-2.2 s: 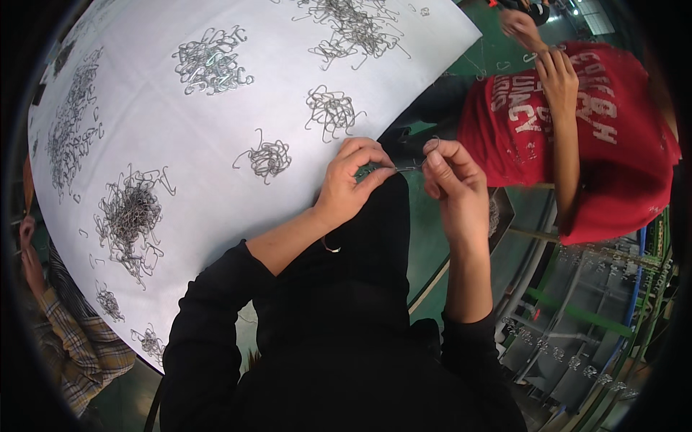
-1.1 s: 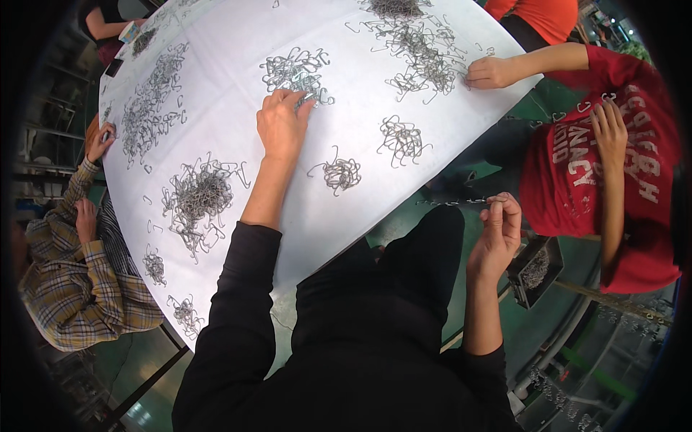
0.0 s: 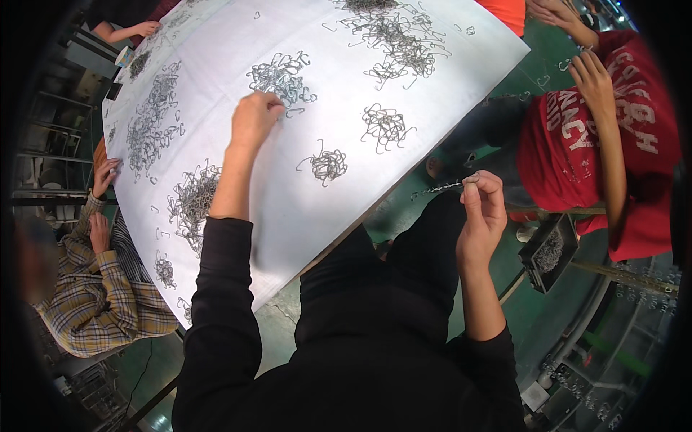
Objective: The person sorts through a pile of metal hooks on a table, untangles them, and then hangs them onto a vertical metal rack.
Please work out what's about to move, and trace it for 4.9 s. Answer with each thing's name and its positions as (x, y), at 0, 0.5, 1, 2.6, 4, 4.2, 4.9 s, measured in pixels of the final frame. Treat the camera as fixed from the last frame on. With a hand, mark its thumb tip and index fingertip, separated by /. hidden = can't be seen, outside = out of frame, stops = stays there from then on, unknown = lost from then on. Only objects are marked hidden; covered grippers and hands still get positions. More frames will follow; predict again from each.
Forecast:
chain of linked metal hooks: (441, 188) (438, 192) (428, 195) (430, 162) (429, 169) (421, 176) (436, 171)
shiny flat metal hook: (281, 106) (293, 104) (444, 164) hidden hidden hidden hidden
shiny flat metal hook: hidden hidden hidden hidden (291, 99) (321, 94) (447, 159)
left hand: (280, 109)/(278, 105) (294, 109)/(294, 107) (431, 167)/(420, 154) (418, 167)/(414, 159) (307, 104)/(303, 99) (322, 103)/(321, 100) (434, 164)/(437, 160)
right hand: (466, 188)/(470, 183) (459, 190)/(460, 186) (440, 190)/(443, 188) (434, 103)/(430, 108) (450, 166)/(450, 162) (446, 170)/(442, 165) (438, 174)/(433, 171)

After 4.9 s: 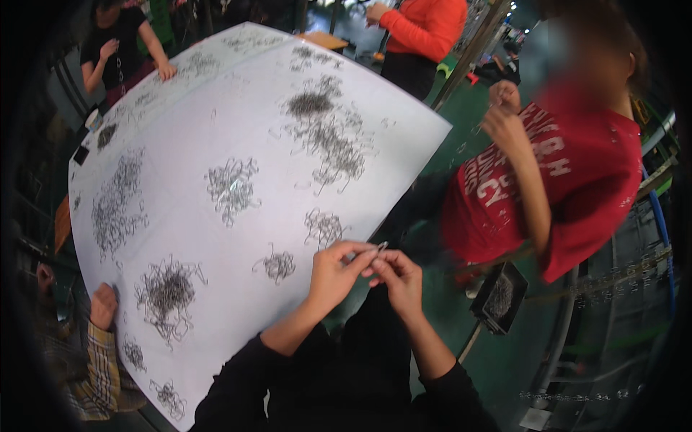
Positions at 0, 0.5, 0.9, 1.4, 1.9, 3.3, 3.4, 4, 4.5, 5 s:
thin wire hook: hidden hidden (324, 186) (338, 188) (384, 187) (367, 178) (367, 178) (386, 186) (372, 194) (370, 194)
right hand: (376, 261)/(371, 259) (379, 230)/(379, 228) (330, 189)/(329, 186) (342, 182)/(341, 187) (389, 194)/(389, 190) (380, 180)/(379, 182) (382, 180)/(380, 182) (393, 187)/(394, 184) (378, 201)/(375, 195) (377, 204)/(372, 195)

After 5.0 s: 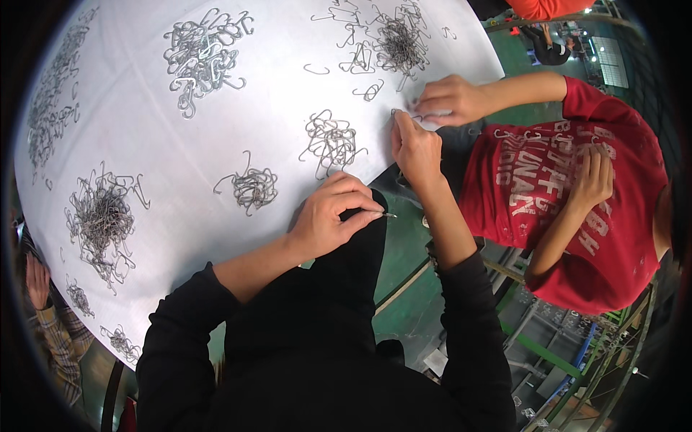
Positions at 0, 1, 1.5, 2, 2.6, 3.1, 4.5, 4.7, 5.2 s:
chain of linked metal hooks: (388, 214) (381, 202) (385, 212) (375, 217) (361, 227) (394, 219) (365, 201) (361, 203) (366, 209)
thin wire hook: (396, 112) (401, 214) (395, 212) hidden hidden hidden hidden hidden hidden
shiny flat metal hook: hidden hidden hidden (196, 96) (272, 114) (412, 213) hidden hidden hidden
thin wire hook: hidden hidden hidden hidden hidden hidden (381, 120) (377, 193) (374, 202)
left hand: (375, 214)/(377, 209) (366, 206)/(369, 200) (367, 214)/(372, 209) (215, 113)/(204, 98) (274, 123)/(269, 118) (408, 214)/(404, 204) (355, 208)/(358, 199) (351, 207)/(353, 186) (357, 213)/(360, 187)
right hand: (398, 128)/(398, 117) (409, 215)/(404, 214) (400, 212)/(399, 209) (407, 220)/(407, 218) (384, 228)/(388, 221) (382, 224)/(388, 215) (386, 122)/(381, 125) (385, 185)/(381, 185) (381, 199)/(383, 193)

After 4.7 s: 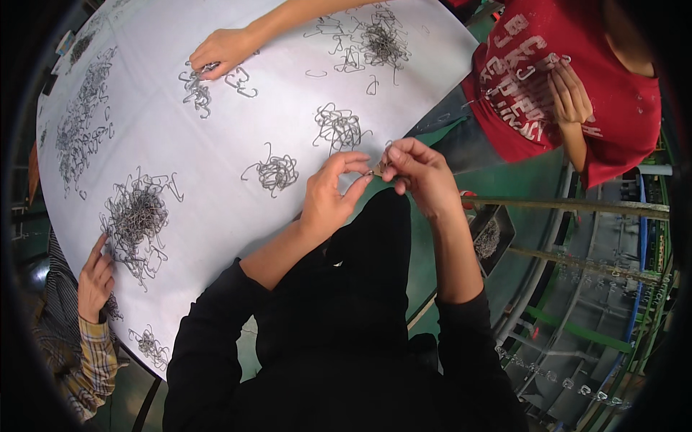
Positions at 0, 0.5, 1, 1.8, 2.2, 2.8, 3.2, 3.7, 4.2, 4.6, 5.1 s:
chain of linked metal hooks: (374, 172) (379, 174) (382, 178) (374, 188) (375, 190) (386, 181) (386, 172) (393, 180) (395, 182) stops
shiny flat metal hook: hidden hidden (228, 78) (227, 70) (228, 72) (402, 159) hidden hidden hidden hidden hidden
thin wire hook: hidden hidden hidden hidden hidden hidden hidden (314, 31) (362, 91) (418, 181) (411, 171)
left hand: (366, 178)/(363, 157) (372, 180)/(367, 152) (231, 89)/(230, 77) (229, 79)/(224, 70) (227, 83)/(223, 76) (394, 164)/(392, 160) (379, 176)/(377, 171) (387, 182)/(385, 176) stops
right hand: (390, 148)/(387, 151) (390, 162)/(391, 158) (410, 172)/(410, 166) (405, 179)/(400, 175) (396, 181)/(392, 175) (398, 176)/(400, 173) (403, 135)/(402, 133) (318, 40)/(318, 38) (364, 92)/(367, 96) (427, 175)/(421, 173) (413, 172)/(409, 171)

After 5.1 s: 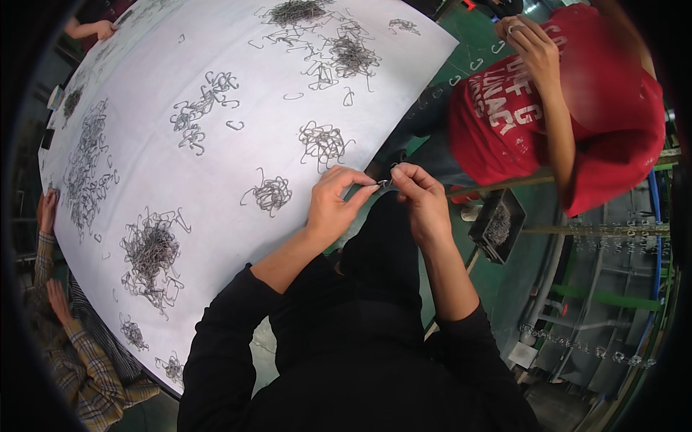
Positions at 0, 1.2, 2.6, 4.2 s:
chain of linked metal hooks: (384, 184) (378, 183) (389, 183) (401, 187)
shiny flat metal hook: hidden (214, 129) (389, 182) hidden
left hand: (371, 189)/(368, 184) (229, 135)/(224, 133) (378, 184)/(382, 177) (394, 194)/(396, 188)
right hand: (395, 171)/(392, 170) (404, 172)/(402, 168) (405, 179)/(407, 171) (291, 62)/(295, 60)

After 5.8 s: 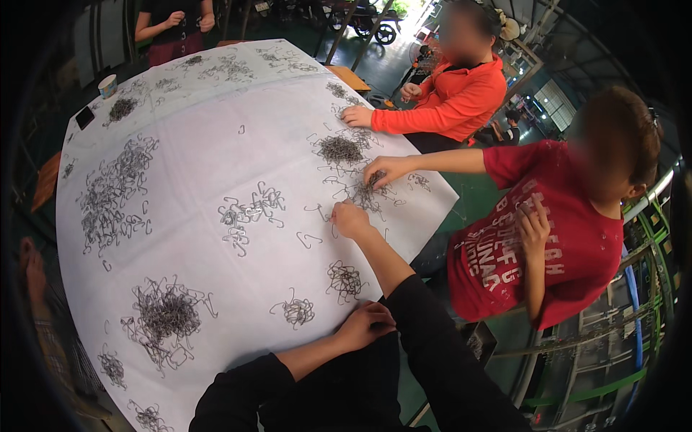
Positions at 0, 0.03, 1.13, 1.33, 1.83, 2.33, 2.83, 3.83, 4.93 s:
thin wire hook: (332, 219) (330, 219) (411, 313) (411, 320) (409, 319) (416, 310) (403, 317) hidden hidden
shiny flat metal hook: hidden hidden hidden hidden hidden hidden hidden (276, 201) (399, 319)
left hand: (389, 332)/(394, 323) (389, 332)/(394, 324) (387, 324)/(390, 319) (385, 324)/(388, 319) (384, 327)/(387, 323) (384, 322)/(386, 318) (383, 323)/(386, 318) (282, 217)/(279, 202) (395, 324)/(397, 319)
right hand: (332, 222)/(335, 217) (332, 222)/(335, 218) (422, 302)/(419, 301) (422, 313)/(419, 314) (420, 315)/(417, 314) (416, 317)/(415, 315) (406, 316)/(406, 315) (404, 322)/(406, 320) (387, 333)/(390, 327)

